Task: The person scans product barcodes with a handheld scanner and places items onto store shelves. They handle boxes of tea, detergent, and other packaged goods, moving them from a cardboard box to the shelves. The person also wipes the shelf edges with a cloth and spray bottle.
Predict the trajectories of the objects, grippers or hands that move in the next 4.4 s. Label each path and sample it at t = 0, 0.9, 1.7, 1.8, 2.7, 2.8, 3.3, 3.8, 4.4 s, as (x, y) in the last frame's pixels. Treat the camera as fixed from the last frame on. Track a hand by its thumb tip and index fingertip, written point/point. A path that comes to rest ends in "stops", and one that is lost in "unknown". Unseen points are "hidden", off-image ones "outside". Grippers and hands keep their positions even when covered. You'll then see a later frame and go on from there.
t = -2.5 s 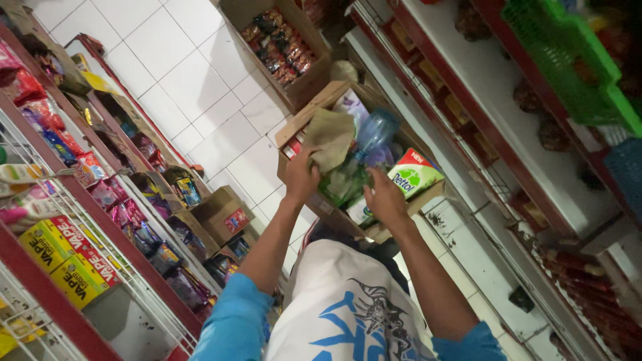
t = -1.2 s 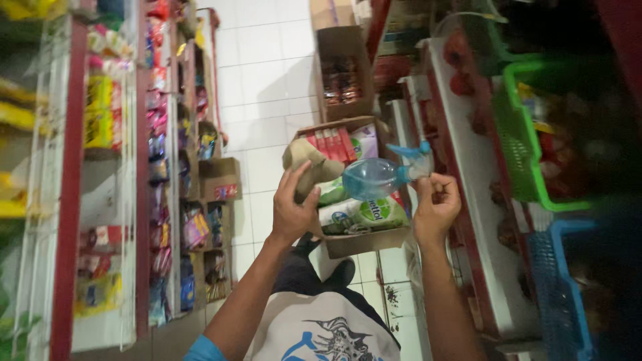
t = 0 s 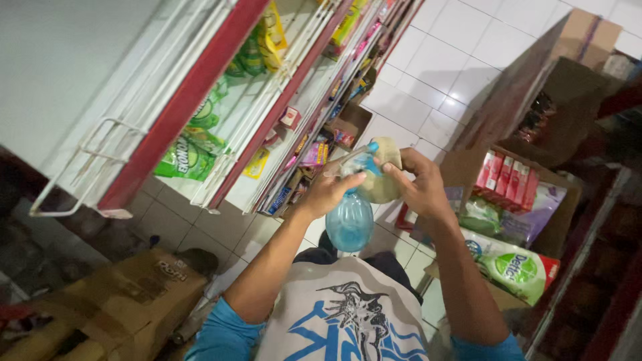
olive-beige cleaning cloth: (384, 172) (435, 154) (368, 105) (366, 105) (428, 59) (438, 54) (463, 53) (464, 58) (449, 47)
blue spray bottle: (350, 209) (379, 204) (348, 174) (342, 172) (424, 97) (433, 91) (441, 81) (441, 71) (426, 87)
left hand: (363, 177)/(371, 159) (408, 188)/(414, 168) (355, 153)/(366, 130) (352, 150)/(361, 127) (442, 95)/(449, 69) (452, 86)/(455, 57) (453, 79)/(468, 30) (453, 64)/(450, 22) (435, 56)/(430, 28)
right hand: (384, 168)/(386, 161) (456, 122)/(452, 118) (389, 88)/(395, 76) (387, 89)/(392, 79) (436, 47)/(443, 42) (441, 45)/(446, 43) (455, 37)/(446, 34) (444, 35)/(437, 32) (450, 35)/(439, 28)

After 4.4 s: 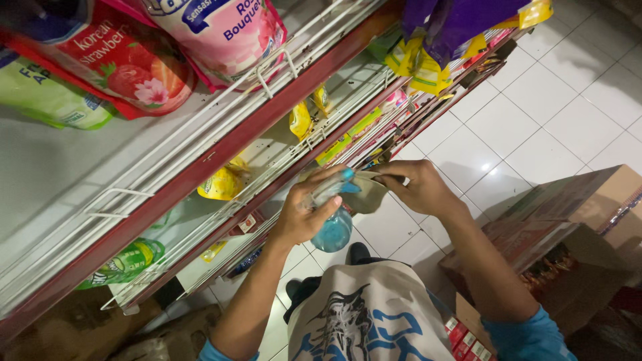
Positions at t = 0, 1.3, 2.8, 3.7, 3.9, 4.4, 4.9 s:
olive-beige cleaning cloth: (367, 193) (385, 181) (375, 147) (415, 126) (414, 107) (410, 76) (385, 69)
blue spray bottle: (331, 219) (343, 235) (316, 200) (348, 185) (350, 182) (341, 180) (323, 186)
left hand: (340, 199)/(345, 173) (339, 211)/(353, 192) (335, 156)/(329, 138) (375, 151)/(361, 132) (368, 170)/(353, 144) (359, 168)/(342, 147) (344, 173)/(323, 147)
right hand: (382, 180)/(375, 170) (391, 143)/(387, 138) (383, 131)/(380, 121) (435, 120)/(429, 121) (413, 122)/(415, 122) (390, 110)/(394, 83) (385, 94)/(394, 60)

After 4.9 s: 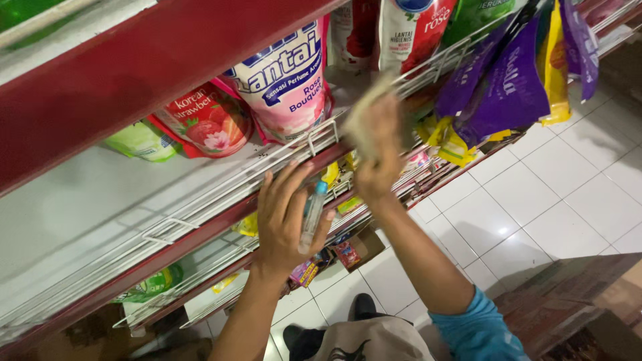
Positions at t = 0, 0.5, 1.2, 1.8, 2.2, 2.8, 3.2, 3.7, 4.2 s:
olive-beige cleaning cloth: (371, 118) (378, 117) (304, 142) (275, 131) (229, 157) (229, 150) (280, 136) (248, 149) (169, 182)
blue spray bottle: (312, 221) (311, 220) (226, 234) (198, 233) (195, 237) (181, 232) (158, 249) (124, 267) (110, 274)
left hand: (331, 209)/(312, 185) (329, 209)/(312, 188) (244, 226)/(226, 203) (216, 229)/(197, 205) (209, 223)/(191, 206) (192, 219)/(177, 201) (165, 240)/(153, 221) (128, 258)/(117, 235) (108, 267)/(102, 243)
right hand: (374, 139)/(378, 110) (373, 139)/(375, 115) (297, 160)/(270, 157) (258, 156)/(263, 134) (216, 201)/(196, 177) (220, 181)/(196, 169) (254, 163)/(266, 133) (240, 170)/(217, 157) (169, 210)/(138, 202)

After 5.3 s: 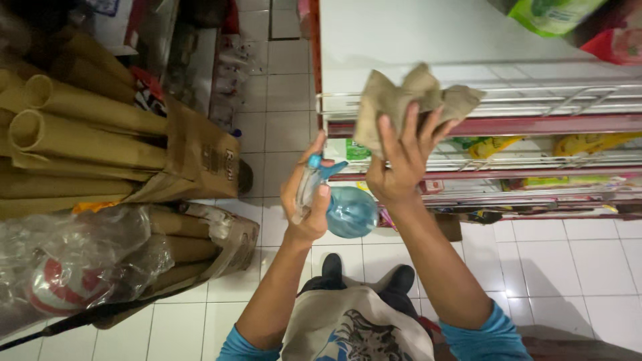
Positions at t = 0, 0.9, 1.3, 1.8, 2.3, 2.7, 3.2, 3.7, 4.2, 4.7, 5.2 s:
olive-beige cleaning cloth: (411, 105) (391, 133) (417, 121) (426, 127) (501, 133) (594, 131) outside outside outside outside outside
blue spray bottle: (343, 206) (350, 224) (347, 228) (382, 218) (474, 226) (542, 233) (594, 248) outside outside outside outside
left hand: (321, 186)/(321, 157) (338, 202)/(345, 179) (348, 213)/(351, 186) (402, 216)/(387, 183) (497, 228)/(482, 201) (575, 240)/(561, 209) (635, 244)/(632, 202) outside outside outside outside
right hand: (385, 146)/(380, 117) (390, 162)/(363, 154) (417, 159)/(389, 153) (419, 164)/(387, 153) (510, 173)/(488, 166) (596, 177)/(563, 166) outside outside outside outside outside

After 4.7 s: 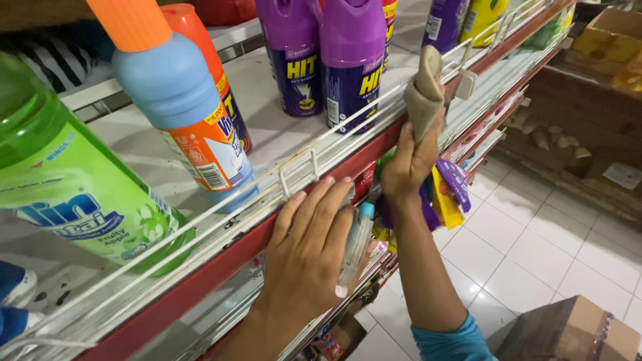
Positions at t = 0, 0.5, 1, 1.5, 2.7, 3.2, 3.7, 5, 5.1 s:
olive-beige cleaning cloth: (426, 95) (400, 85) (389, 77) (384, 89) (141, 288) (148, 313) (224, 253) (383, 218) (376, 217)
blue spray bottle: (355, 249) (338, 254) (308, 257) (274, 298) outside outside (283, 355) (358, 241) (353, 234)
left hand: (367, 242)/(347, 207) (355, 242)/(335, 206) (332, 238)/(309, 207) (310, 279)/(278, 245) outside outside outside/(226, 318) (369, 207)/(364, 202) (363, 195)/(357, 191)
right hand: (411, 125)/(428, 93) (382, 127)/(397, 86) (354, 124)/(373, 86) (349, 143)/(371, 93) (108, 348)/(37, 335) (185, 347)/outside (277, 309)/(198, 327) (393, 212)/(384, 204) (385, 211)/(377, 202)

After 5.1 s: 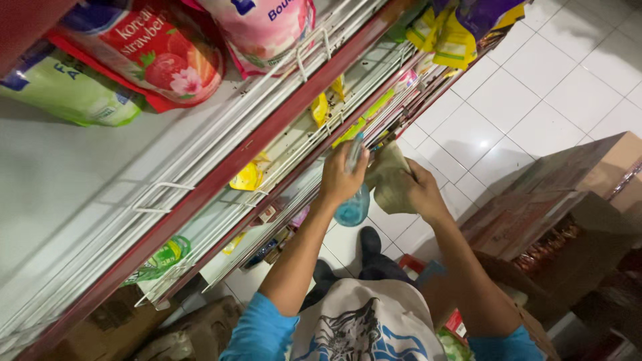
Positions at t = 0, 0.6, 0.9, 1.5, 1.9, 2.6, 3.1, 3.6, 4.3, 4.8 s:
olive-beige cleaning cloth: (390, 179) (387, 91) (329, 113) (326, 98) (349, 97) (300, 124) (322, 100) (337, 131) (305, 148) (224, 166)
blue spray bottle: (351, 198) (337, 154) (306, 154) (293, 165) (272, 181) (275, 195) (277, 183) (285, 202) (234, 231) (173, 251)
left hand: (367, 151)/(362, 146) (346, 152)/(338, 135) (313, 151)/(301, 131) (296, 152)/(288, 132) (279, 174)/(272, 156) (286, 186)/(277, 173) (280, 185)/(271, 173) (291, 204)/(283, 189) (243, 231)/(235, 217) (184, 245)/(179, 230)
right hand: (401, 173)/(394, 161) (381, 104)/(386, 86) (326, 142)/(325, 113) (322, 128)/(320, 99) (341, 122)/(344, 101) (300, 150)/(298, 125) (316, 122)/(319, 101) (346, 149)/(342, 126) (309, 166)/(307, 149) (218, 190)/(219, 165)

